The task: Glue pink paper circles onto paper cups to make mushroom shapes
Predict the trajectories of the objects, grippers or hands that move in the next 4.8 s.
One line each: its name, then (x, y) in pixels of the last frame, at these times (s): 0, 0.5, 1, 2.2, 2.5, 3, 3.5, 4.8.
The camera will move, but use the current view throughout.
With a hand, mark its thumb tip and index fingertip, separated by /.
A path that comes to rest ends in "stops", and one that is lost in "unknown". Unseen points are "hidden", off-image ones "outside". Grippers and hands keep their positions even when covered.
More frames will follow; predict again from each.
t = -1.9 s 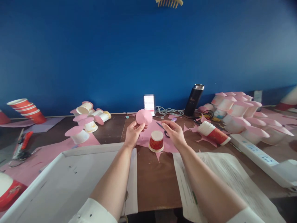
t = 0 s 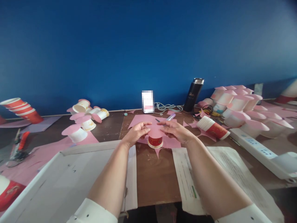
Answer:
left hand: (151, 129)/(152, 124) (152, 130)/(152, 123) (152, 130)/(153, 124) (152, 126)/(153, 125) (152, 127)/(152, 125) (152, 124)/(152, 123) (153, 125)/(153, 123) (154, 136)/(154, 123)
right hand: (161, 128)/(157, 124) (161, 129)/(157, 125) (160, 129)/(157, 126) (156, 125)/(157, 130) (156, 126)/(156, 129) (157, 123)/(156, 126) (155, 126)/(152, 125) (156, 136)/(153, 123)

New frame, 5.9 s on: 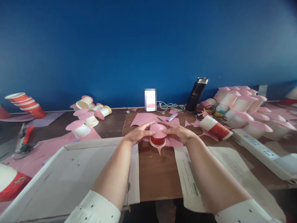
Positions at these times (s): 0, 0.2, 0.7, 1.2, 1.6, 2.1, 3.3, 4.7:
left hand: (155, 132)/(156, 121) (155, 132)/(156, 121) (155, 129)/(155, 121) (154, 125)/(155, 122) (155, 126)/(155, 123) (155, 126)/(156, 123) (157, 124)/(158, 124) (158, 134)/(155, 121)
right hand: (163, 130)/(157, 122) (163, 130)/(157, 122) (164, 128)/(158, 122) (164, 126)/(159, 122) (163, 126)/(158, 123) (162, 126)/(156, 123) (160, 122)/(156, 123) (161, 136)/(158, 120)

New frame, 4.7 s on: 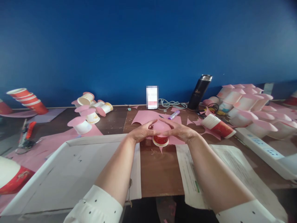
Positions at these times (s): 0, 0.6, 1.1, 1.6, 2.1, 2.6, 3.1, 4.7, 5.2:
pink paper circle: (161, 128) (161, 128) (162, 128) (162, 128) (162, 128) (163, 130) (151, 111) hidden (148, 109)
short red paper cup: (161, 140) (161, 140) (161, 140) (161, 140) (161, 140) (161, 140) (155, 119) hidden (150, 116)
left hand: (161, 132)/(157, 119) (161, 134)/(158, 119) (161, 134)/(158, 119) (161, 134)/(158, 120) (160, 134)/(158, 120) (162, 147)/(167, 127) (157, 122)/(158, 119) unknown
right hand: (163, 133)/(160, 118) (163, 135)/(159, 118) (162, 134)/(158, 118) (162, 134)/(158, 118) (164, 132)/(158, 119) (169, 115)/(162, 118) (173, 110)/(166, 115) (165, 116)/(161, 119) (161, 121)/(161, 117)

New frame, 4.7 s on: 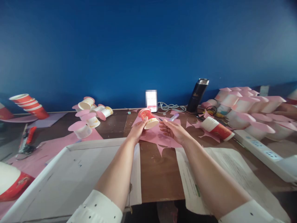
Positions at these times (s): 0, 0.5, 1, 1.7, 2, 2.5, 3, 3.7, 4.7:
pink paper circle: hidden (147, 112) (157, 118) (158, 118) (158, 118) (157, 119) (164, 114) (165, 111) (158, 113)
short red paper cup: hidden (150, 120) (156, 126) (157, 127) (157, 128) (156, 128) (161, 122) (161, 121) (157, 123)
white cup mushroom with pink cap: (81, 129) (81, 129) (81, 129) (81, 129) (81, 129) (83, 128) (124, 123) (154, 131) (154, 134)
right hand: (164, 120)/(160, 122) (160, 124)/(160, 120) (155, 128)/(155, 123) (156, 127)/(157, 123) (156, 127)/(156, 124) (156, 128)/(155, 124) (161, 123)/(159, 120) (160, 123)/(160, 117) (157, 125)/(157, 120)

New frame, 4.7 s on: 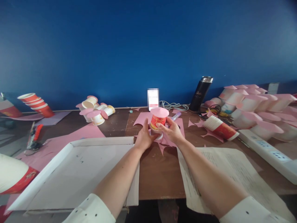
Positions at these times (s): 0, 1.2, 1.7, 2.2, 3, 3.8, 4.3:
pink paper circle: (160, 112) (160, 118) (159, 118) (158, 120) (157, 123) stops
short red paper cup: (158, 122) (158, 127) (157, 128) (157, 129) (157, 131) stops
left hand: (159, 135)/(147, 117) (158, 138)/(153, 122) (157, 132)/(156, 125) (157, 135)/(155, 129) (156, 137)/(152, 132) stops
right hand: (158, 124)/(159, 118) (157, 129)/(159, 121) (155, 129)/(158, 122) (155, 133)/(157, 123) (157, 136)/(157, 125) (151, 133)/(156, 123) (152, 133)/(154, 125)

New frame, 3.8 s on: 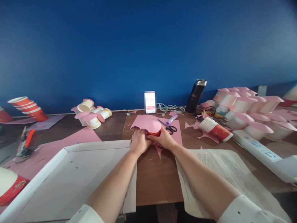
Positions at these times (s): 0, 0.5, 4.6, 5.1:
pink paper circle: (154, 126) (154, 127) (131, 121) (131, 121)
short red paper cup: (154, 133) (154, 134) (133, 130) (133, 130)
right hand: (149, 136)/(153, 126) (149, 136)/(152, 128) (150, 136)/(151, 126) (151, 135)/(150, 132)

